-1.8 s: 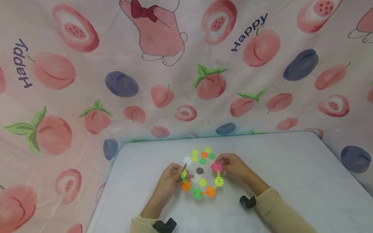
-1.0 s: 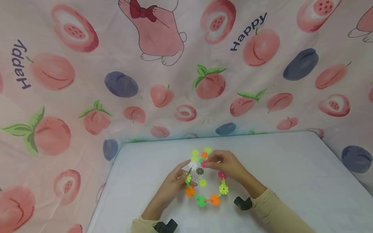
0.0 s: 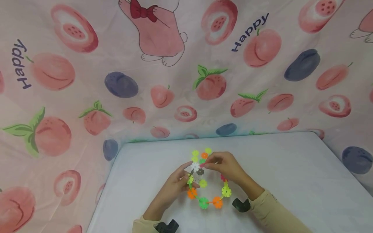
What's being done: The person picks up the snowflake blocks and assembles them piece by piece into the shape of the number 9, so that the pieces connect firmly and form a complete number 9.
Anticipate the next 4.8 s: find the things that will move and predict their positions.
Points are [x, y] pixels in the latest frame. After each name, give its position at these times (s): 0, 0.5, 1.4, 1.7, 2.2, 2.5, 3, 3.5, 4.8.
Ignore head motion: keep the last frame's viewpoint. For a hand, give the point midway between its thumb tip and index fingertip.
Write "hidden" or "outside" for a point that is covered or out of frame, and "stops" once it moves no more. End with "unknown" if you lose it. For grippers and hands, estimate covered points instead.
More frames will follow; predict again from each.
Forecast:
pink snowflake block: [203, 165] [202, 164] [203, 165] [204, 165] [201, 169] [202, 170] [202, 171] [200, 169] [191, 165]
left hand: [193, 167] [193, 167] [194, 168] [195, 168] [196, 172] [196, 175] [198, 175] [196, 173] [188, 170]
right hand: [205, 166] [205, 165] [206, 165] [206, 166] [205, 170] [205, 172] [206, 173] [209, 165] [218, 163]

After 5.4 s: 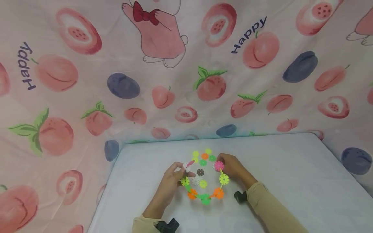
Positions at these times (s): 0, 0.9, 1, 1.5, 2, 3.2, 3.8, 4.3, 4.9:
multicolored snowflake block ring: [205, 183] [208, 189] [208, 190] [209, 191] [208, 192] [205, 190] [207, 190] [208, 188] [204, 184]
pink snowflake block: [191, 163] [194, 168] [194, 168] [196, 170] [197, 171] [199, 171] [198, 172] [197, 173] [188, 170]
white snowflake block: hidden [215, 160] [213, 161] [206, 166] [205, 166] [204, 169] [203, 170] [201, 169] [193, 165]
left hand: [187, 168] [190, 174] [190, 175] [192, 175] [193, 175] [194, 174] [196, 173] [195, 175] [188, 170]
right hand: [218, 165] [216, 158] [214, 158] [208, 164] [206, 165] [207, 167] [206, 168] [206, 164] [214, 162]

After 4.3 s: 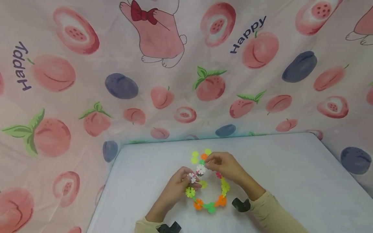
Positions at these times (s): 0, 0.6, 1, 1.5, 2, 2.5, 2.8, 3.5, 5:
multicolored snowflake block ring: [207, 189] [204, 185] [201, 176] [202, 174] [202, 172] [200, 173] [202, 176] [207, 185] [210, 188]
pink snowflake block: [196, 174] [187, 170] [183, 166] [184, 164] [183, 164] [182, 164] [183, 166] [191, 174] [193, 176]
white snowflake block: [200, 170] [192, 166] [187, 160] [187, 158] [186, 157] [184, 157] [187, 159] [194, 168] [196, 169]
yellow snowflake block: [203, 184] [203, 184] [203, 184] [203, 184] [205, 183] [209, 179] [212, 175] [217, 157] [203, 168]
left hand: [194, 176] [187, 171] [184, 169] [184, 168] [183, 167] [182, 168] [183, 168] [192, 170] [194, 171]
right hand: [206, 165] [214, 162] [206, 176] [202, 184] [204, 182] [210, 178] [212, 176] [218, 160] [207, 169]

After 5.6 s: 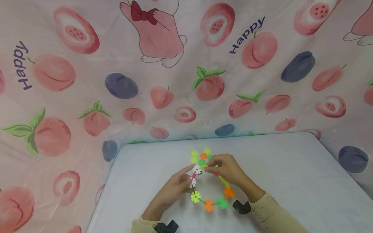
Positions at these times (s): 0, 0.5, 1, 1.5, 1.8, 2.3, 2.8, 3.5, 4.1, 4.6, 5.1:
multicolored snowflake block ring: [211, 188] [209, 190] [210, 188] [210, 186] [210, 184] [210, 186] [210, 189] [210, 191] [210, 189] [209, 182] [207, 175]
pink snowflake block: [194, 176] [195, 178] [195, 176] [192, 175] [193, 175] [194, 177] [194, 178] [193, 179] [194, 177] [196, 168] [195, 162]
white snowflake block: [197, 170] [198, 172] [198, 169] [195, 169] [196, 171] [197, 173] [197, 172] [197, 173] [198, 171] [200, 163] [201, 157]
yellow snowflake block: [203, 167] [205, 170] [203, 167] [200, 166] [201, 168] [202, 169] [204, 170] [204, 170] [204, 168] [206, 162] [207, 156]
right hand: [206, 169] [206, 173] [208, 167] [216, 172] [214, 168] [212, 168] [212, 169] [210, 169] [210, 166] [213, 160] [212, 155]

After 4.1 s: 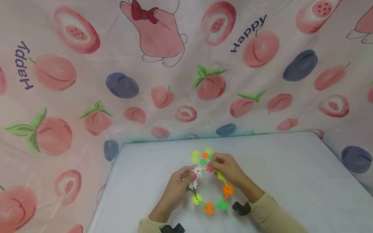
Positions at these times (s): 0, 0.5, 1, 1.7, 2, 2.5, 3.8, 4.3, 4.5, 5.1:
multicolored snowflake block ring: [210, 189] [210, 181] [208, 175] [196, 166] [189, 161] [186, 159] [188, 158] [187, 161] [183, 163] [180, 160]
pink snowflake block: [195, 177] [197, 168] [196, 161] [181, 159] [174, 155] [170, 156] [177, 154] [177, 161] [174, 161] [172, 160]
white snowflake block: [199, 170] [201, 163] [202, 156] [185, 152] [176, 149] [171, 149] [176, 147] [173, 155] [168, 157] [166, 156]
yellow snowflake block: [205, 168] [207, 161] [207, 156] [190, 150] [181, 145] [176, 144] hidden hidden hidden hidden
brown snowflake block: [199, 171] [199, 171] [199, 171] [199, 171] [199, 171] hidden [212, 170] [207, 170] [206, 170] [200, 172]
left hand: [197, 169] [198, 172] [200, 175] [189, 170] [183, 165] [180, 162] [185, 161] [189, 166] [185, 168] [185, 165]
right hand: [211, 166] [214, 160] [213, 155] [213, 152] [208, 161] [203, 172] [214, 170] [210, 169] [208, 169] [202, 171]

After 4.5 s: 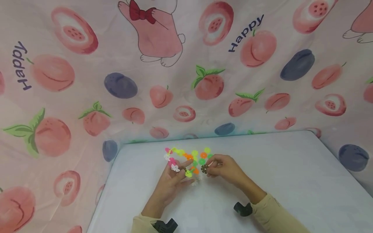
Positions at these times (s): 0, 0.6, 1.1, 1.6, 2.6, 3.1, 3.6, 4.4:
multicolored snowflake block ring: [182, 162] [179, 160] [176, 159] [177, 160] [176, 161] [176, 162] [177, 162] [173, 160]
white snowflake block: [167, 157] [165, 156] [162, 158] [163, 159] [163, 163] [163, 165] [165, 166] [161, 161]
brown snowflake block: [205, 169] [199, 171] [198, 168] [197, 167] [195, 165] [196, 165] [196, 165] [192, 164]
left hand: [184, 168] [184, 165] [187, 164] [189, 164] [190, 165] [191, 168] [192, 169] [189, 164]
right hand: [207, 168] [201, 170] [200, 168] stops

